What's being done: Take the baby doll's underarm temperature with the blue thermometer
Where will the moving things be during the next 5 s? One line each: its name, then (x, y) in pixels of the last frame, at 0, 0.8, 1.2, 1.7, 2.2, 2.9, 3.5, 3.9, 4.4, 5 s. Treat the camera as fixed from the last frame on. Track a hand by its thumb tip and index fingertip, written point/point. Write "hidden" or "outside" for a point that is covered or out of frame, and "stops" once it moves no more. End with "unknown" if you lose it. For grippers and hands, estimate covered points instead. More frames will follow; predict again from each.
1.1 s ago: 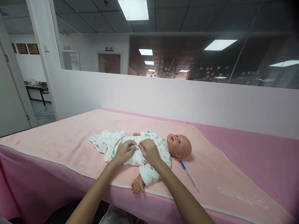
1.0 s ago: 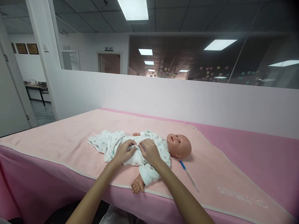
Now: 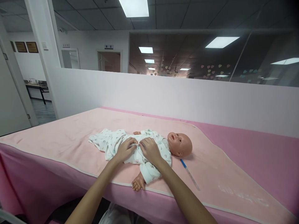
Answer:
blue-tipped thermometer: (189, 173) (189, 173) (189, 173) (189, 173) (189, 173) (171, 143) (162, 124) (163, 129) (172, 124) (187, 174)
left hand: (135, 145)/(138, 146) (136, 147)/(139, 145) (137, 146)/(139, 145) (137, 146)/(139, 145) (138, 148)/(141, 142) (162, 145)/(162, 142) (151, 137)/(152, 140) (151, 137)/(152, 139) (150, 137)/(151, 140) (162, 142)/(160, 143)
right hand: (140, 144)/(140, 145) (141, 144)/(140, 146) (143, 143)/(141, 144) (143, 144)/(140, 144) (195, 183)/(199, 182) (176, 136)/(170, 141) (171, 108)/(166, 122) (167, 110)/(165, 123) (170, 119)/(167, 133) (189, 171)/(181, 169)

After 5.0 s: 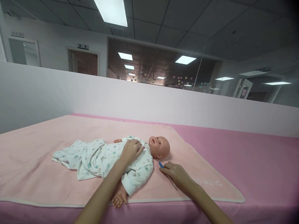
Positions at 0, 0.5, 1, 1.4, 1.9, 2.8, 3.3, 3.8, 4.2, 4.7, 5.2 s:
left hand: (144, 147)/(142, 148) (142, 146)/(143, 148) (140, 148)/(144, 147) (140, 147)/(144, 146) (141, 145)/(144, 145) (129, 152)/(133, 151) (130, 152)/(134, 149) (130, 151)/(132, 152) (126, 151)/(127, 150) (119, 154)/(119, 156) (122, 157)/(122, 156)
right hand: (168, 170)/(162, 170) (147, 144)/(140, 140) (144, 148)/(139, 143) (143, 149)/(138, 143) (143, 147)/(138, 143) (144, 148)/(139, 147) (144, 149)/(139, 148) stops

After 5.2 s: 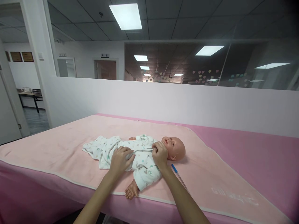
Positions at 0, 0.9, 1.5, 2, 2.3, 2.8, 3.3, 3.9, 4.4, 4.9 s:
blue-tipped thermometer: (179, 177) (179, 177) (179, 177) (179, 177) (179, 177) (183, 179) (157, 143) hidden hidden hidden
left hand: (134, 154)/(135, 153) (132, 153)/(134, 151) (131, 153)/(135, 151) (136, 147)/(136, 148) (152, 139)/(155, 136) (149, 142)/(150, 140) (145, 138)/(147, 140) (147, 138)/(148, 145) (145, 136)/(142, 138) (144, 138)/(140, 142)
right hand: (157, 149)/(153, 149) (157, 148)/(152, 148) (157, 148)/(152, 149) (162, 147)/(156, 142) (183, 173)/(182, 169) (191, 185)/(191, 185) (161, 143)/(159, 148) (154, 142)/(152, 142) (155, 144)/(152, 146) (169, 138)/(165, 137)

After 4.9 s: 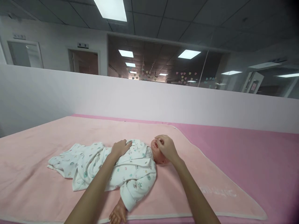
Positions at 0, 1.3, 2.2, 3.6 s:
right hand: (159, 141)/(155, 140) (167, 140)/(164, 136) (166, 141)/(162, 142) (166, 141)/(162, 143)

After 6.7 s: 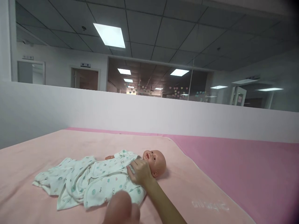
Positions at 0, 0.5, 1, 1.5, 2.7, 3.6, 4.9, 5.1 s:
right hand: (129, 167)/(132, 170) (131, 163)/(129, 163) (132, 161)/(130, 164) (134, 157)/(129, 157) (140, 152)/(139, 149) (140, 156)/(137, 150) (140, 151)/(140, 148) (140, 151)/(140, 149)

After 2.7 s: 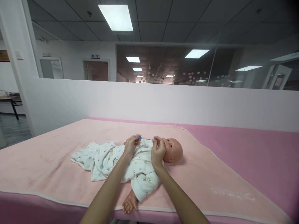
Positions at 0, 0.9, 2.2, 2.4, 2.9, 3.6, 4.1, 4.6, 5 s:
blue-tipped thermometer: (147, 139) (148, 140) (147, 140) (146, 141) (148, 141) (148, 141) (148, 140) (147, 139) (178, 161)
left hand: (139, 136)/(141, 136) (139, 141)/(140, 141) (139, 135)/(139, 142) (138, 135)/(139, 142) (140, 136)/(139, 143) (141, 137)/(141, 142) (142, 138)/(142, 139) (142, 138)/(142, 136) (149, 143)/(150, 142)
right hand: (157, 140)/(155, 138) (157, 143)/(154, 138) (157, 139)/(157, 137) (157, 139)/(157, 137) (157, 139)/(157, 137) (158, 140)/(156, 137) (158, 141)/(156, 137) (159, 142)/(157, 136) (193, 175)/(187, 167)

